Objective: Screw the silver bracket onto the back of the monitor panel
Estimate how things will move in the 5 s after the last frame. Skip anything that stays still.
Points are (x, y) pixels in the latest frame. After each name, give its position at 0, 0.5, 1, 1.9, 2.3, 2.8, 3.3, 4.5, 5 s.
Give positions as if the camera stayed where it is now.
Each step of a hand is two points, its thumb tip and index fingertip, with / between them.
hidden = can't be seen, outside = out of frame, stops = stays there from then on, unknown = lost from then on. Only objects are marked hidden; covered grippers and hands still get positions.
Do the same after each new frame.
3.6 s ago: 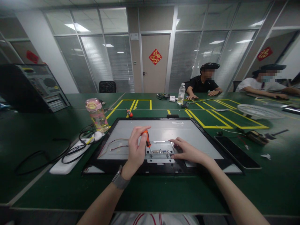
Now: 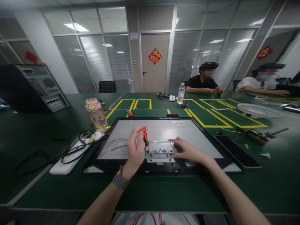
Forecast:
left hand: (141, 132)/(147, 127) (147, 133)/(148, 130) (144, 133)/(148, 130) (145, 134)/(149, 130) (147, 134)/(149, 130) (144, 134)/(149, 128) (146, 133)/(148, 128) (144, 133)/(147, 128) (143, 133)/(147, 127)

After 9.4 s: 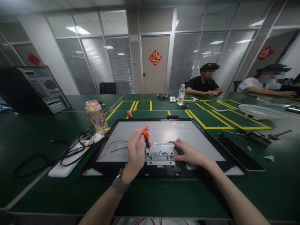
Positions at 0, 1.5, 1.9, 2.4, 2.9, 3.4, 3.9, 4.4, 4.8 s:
left hand: (142, 135)/(148, 128) (146, 135)/(148, 129) (146, 135)/(148, 131) (144, 134)/(148, 130) (140, 133)/(146, 127) (147, 135)/(149, 130) stops

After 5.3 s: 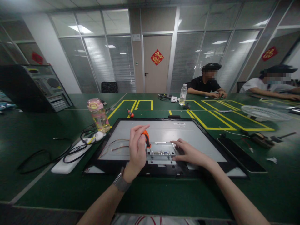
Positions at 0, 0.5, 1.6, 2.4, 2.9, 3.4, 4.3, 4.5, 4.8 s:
left hand: (143, 134)/(148, 128) (143, 135)/(149, 126) (149, 135)/(151, 129) (143, 133)/(146, 123) (145, 133)/(148, 124) (148, 135)/(152, 128) (151, 137)/(152, 131) (147, 137)/(151, 128) (149, 135)/(152, 129)

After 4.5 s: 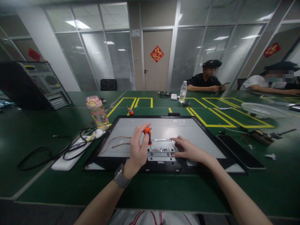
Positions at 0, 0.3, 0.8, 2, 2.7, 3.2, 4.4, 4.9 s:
orange and black screwdriver: (149, 137) (149, 137) (149, 136) (148, 136) (148, 136) (149, 135) (159, 139) (161, 140)
left hand: (146, 134)/(151, 125) (148, 133)/(151, 126) (145, 132)/(150, 125) (145, 133)/(148, 123) (149, 133)/(151, 125) (151, 133)/(151, 124) (158, 138)/(155, 129) (161, 140)/(159, 131)

